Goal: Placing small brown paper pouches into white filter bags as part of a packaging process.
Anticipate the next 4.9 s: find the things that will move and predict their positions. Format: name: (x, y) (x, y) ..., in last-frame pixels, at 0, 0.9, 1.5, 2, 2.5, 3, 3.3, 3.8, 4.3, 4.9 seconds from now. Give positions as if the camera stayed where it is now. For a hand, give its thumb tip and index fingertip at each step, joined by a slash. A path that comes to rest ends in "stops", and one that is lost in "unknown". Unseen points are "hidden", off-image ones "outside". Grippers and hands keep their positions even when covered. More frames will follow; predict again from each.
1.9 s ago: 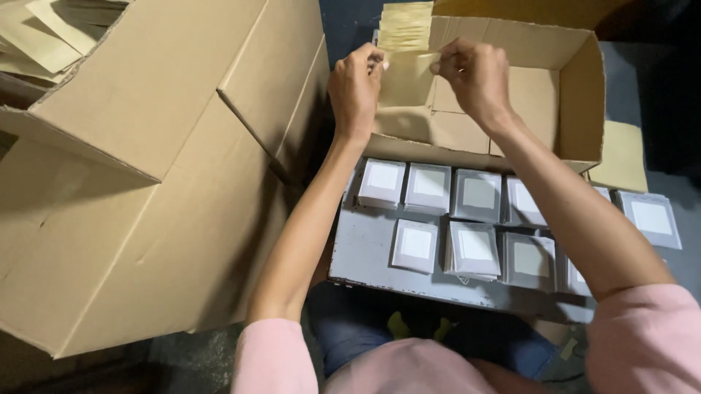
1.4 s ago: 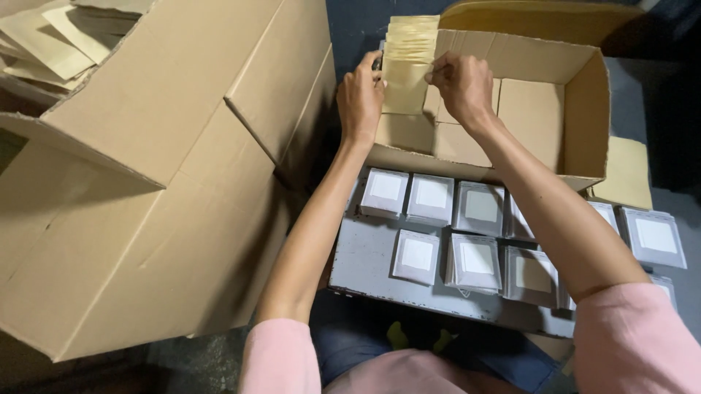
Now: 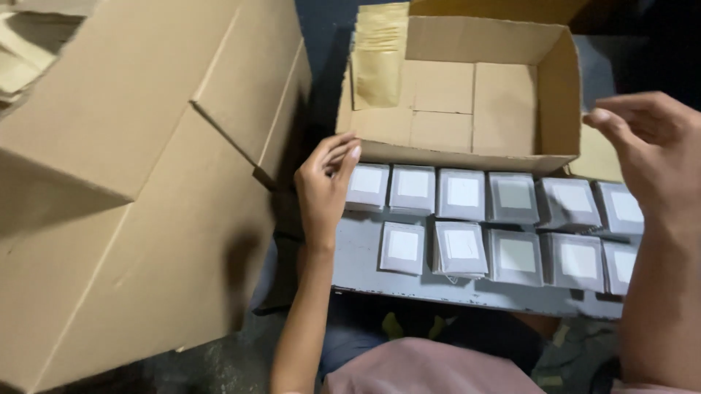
brown paper pouch: (597, 153) (597, 153) (597, 153) (576, 188) (473, 235) (457, 240) (445, 239) (447, 252) (469, 241) (447, 240)
left hand: (356, 150)/(354, 136) (383, 202)/(382, 189) (381, 208)/(381, 197) (420, 226)/(411, 209) (438, 244)/(426, 228) (405, 243)/(401, 211) (410, 245)/(401, 233) (420, 245)/(421, 234) (430, 248)/(427, 243) (409, 239)/(411, 244)
right hand: (587, 110)/(597, 107) (589, 180)/(593, 162) (598, 178)/(601, 167) (617, 208)/(632, 210) (506, 238)/(527, 209) (496, 262)/(490, 260) (502, 251)/(491, 247) (478, 257)/(486, 223) (472, 258)/(480, 227) (486, 250)/(503, 232)

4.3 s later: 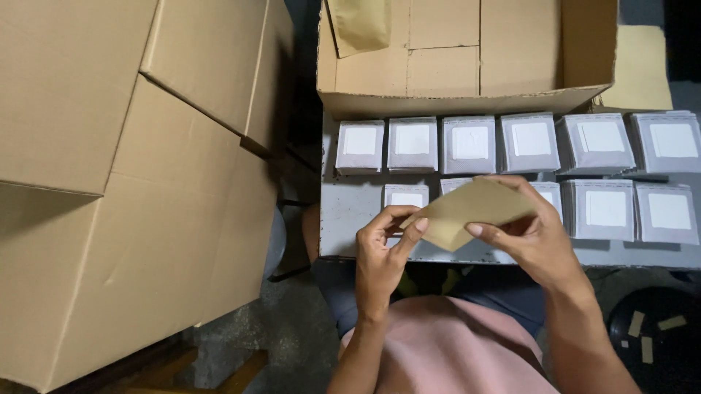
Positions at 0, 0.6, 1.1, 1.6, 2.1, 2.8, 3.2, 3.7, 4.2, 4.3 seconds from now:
brown paper pouch: (469, 211) (443, 211) (447, 211) (448, 210) (459, 212) (468, 206) (417, 204) (381, 213) (328, 203) (326, 206)
left hand: (424, 220)/(423, 213) (400, 211)/(406, 214) (400, 208)/(403, 210) (401, 207)/(404, 209) (408, 209)/(413, 206) (408, 212)/(404, 206) (379, 226)/(339, 169) (414, 257)/(339, 170) (349, 225)/(287, 182) (347, 223)/(286, 185)
right hand: (477, 223)/(486, 186) (493, 213)/(514, 190) (488, 217)/(502, 199) (491, 212)/(498, 207) (497, 226)/(485, 206) (527, 210)/(516, 232) (439, 266)/(433, 221) (405, 276)/(401, 235) (397, 252)/(388, 223) (394, 244)/(385, 216)

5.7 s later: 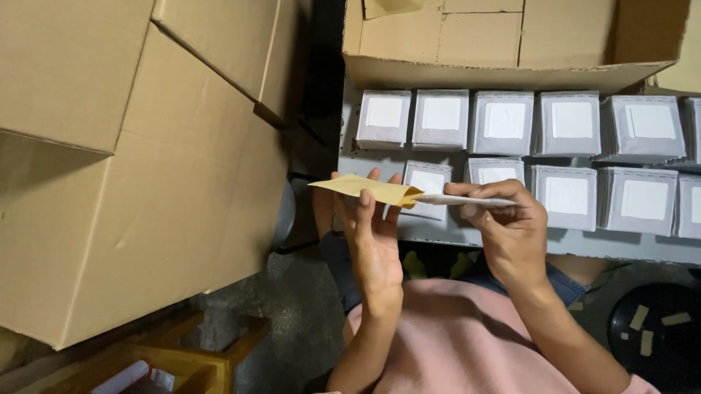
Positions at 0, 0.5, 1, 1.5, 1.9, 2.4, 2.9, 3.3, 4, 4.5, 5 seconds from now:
brown paper pouch: (368, 189) (368, 191) (375, 191) (374, 192) (376, 191) (383, 193) (388, 194) (406, 189) (477, 181) (490, 182) (439, 185)
white filter bag: (464, 200) (452, 207) (463, 207) (454, 205) (444, 208) (442, 208) hidden hidden hidden hidden hidden
left hand: (365, 195)/(331, 176) (366, 196)/(339, 177) (388, 194)/(341, 174) (386, 194)/(335, 176) (391, 195)/(341, 176) (398, 196)/(348, 178) (407, 195)/(347, 177) (390, 194)/(366, 178) (439, 216)/(425, 240) (450, 214)/(432, 241) (422, 192)/(428, 196)
right hand: (458, 204)/(471, 197) (452, 210)/(456, 201) (460, 205)/(454, 198) (457, 206)/(454, 199) (452, 211)/(449, 204) (455, 205)/(452, 198) (444, 212)/(430, 203) (452, 207)/(450, 192) (505, 165)/(491, 164) (505, 160)/(498, 163) (462, 204)/(449, 197)

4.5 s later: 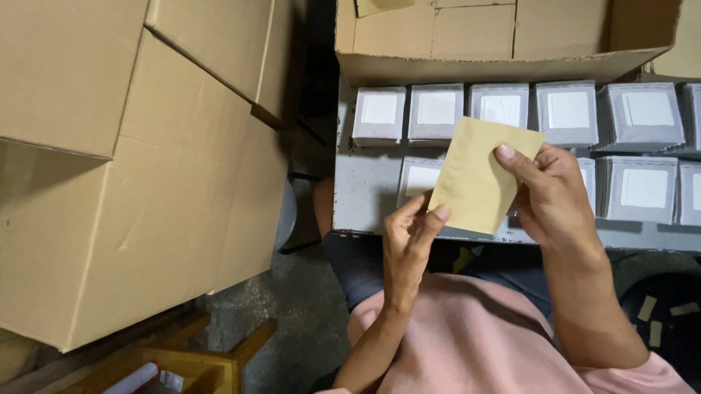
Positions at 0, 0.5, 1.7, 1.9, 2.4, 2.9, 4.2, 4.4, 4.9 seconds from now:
brown paper pouch: (484, 175) (436, 178) (443, 134) (421, 33) outside outside outside stops
brown paper pouch: (683, 50) (683, 50) (683, 50) (683, 50) (683, 50) (683, 50) (683, 50) (683, 50) outside
left hand: (445, 208)/(429, 236) (417, 187)/(424, 191) (411, 105)/(405, 101) outside outside outside (410, 140)/(405, 111) (415, 156)/(408, 131) (428, 168)/(422, 145)
right hand: (500, 153)/(493, 156) (458, 198)/(445, 191) (486, 108)/(515, 96) outside outside outside (678, 79)/(692, 45) (667, 82)/(682, 51) (670, 76)/(690, 54)

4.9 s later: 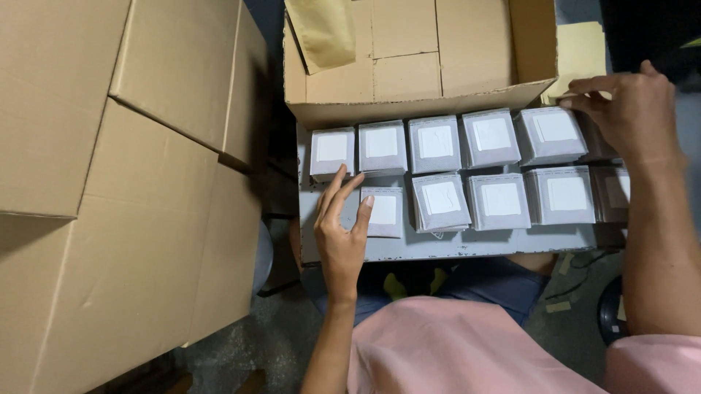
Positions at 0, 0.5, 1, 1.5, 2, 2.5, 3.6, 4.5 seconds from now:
brown paper pouch: (579, 59) (605, 63) (443, 192) (445, 207) (441, 208) (422, 207) (410, 212) (413, 230)
left hand: (370, 198)/(363, 178) (393, 204)/(385, 183) (409, 203)/(403, 192) (411, 216)/(406, 205) (421, 227)/(418, 221) (390, 212)/(381, 194) (365, 214)/(370, 215) (371, 225)/(379, 226)
right hand: (565, 103)/(576, 85) (655, 81)/(653, 72) (471, 201)/(474, 170) (472, 196)/(480, 189) (449, 209)/(455, 194) (466, 201)/(460, 178) (451, 221)/(453, 211) (460, 226)/(439, 214)

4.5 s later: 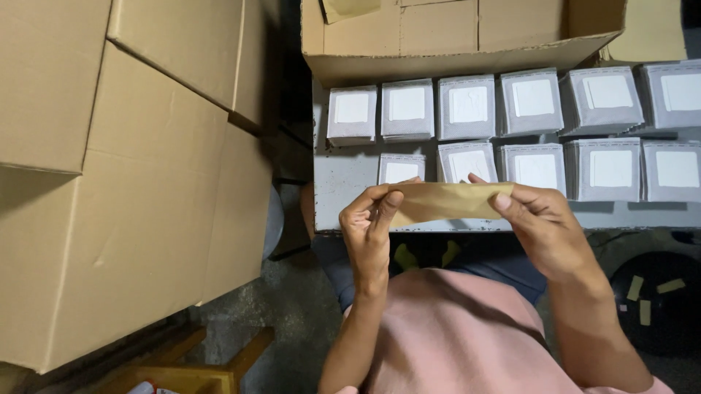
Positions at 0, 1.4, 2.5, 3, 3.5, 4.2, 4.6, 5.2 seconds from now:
brown paper pouch: (447, 202) (364, 203) (296, 200) (295, 202) (316, 206) (324, 205) (324, 205) (337, 205)
white filter bag: (401, 173) (401, 173) (378, 200) (385, 207) (399, 207) (395, 212) stops
left hand: (396, 194)/(404, 195) (350, 228)/(321, 156) (296, 206)/(261, 188) (290, 205)/(261, 193) (301, 206)/(285, 194) (315, 206)/(298, 191) (324, 209)/(289, 194) (338, 208)/(300, 194)
right hand: (495, 199)/(471, 186) (393, 256)/(385, 217) (377, 236)/(362, 212) (405, 216)/(398, 211) (407, 218)/(419, 170) (393, 222)/(398, 215) (399, 220)/(393, 211) (399, 213)/(397, 208)

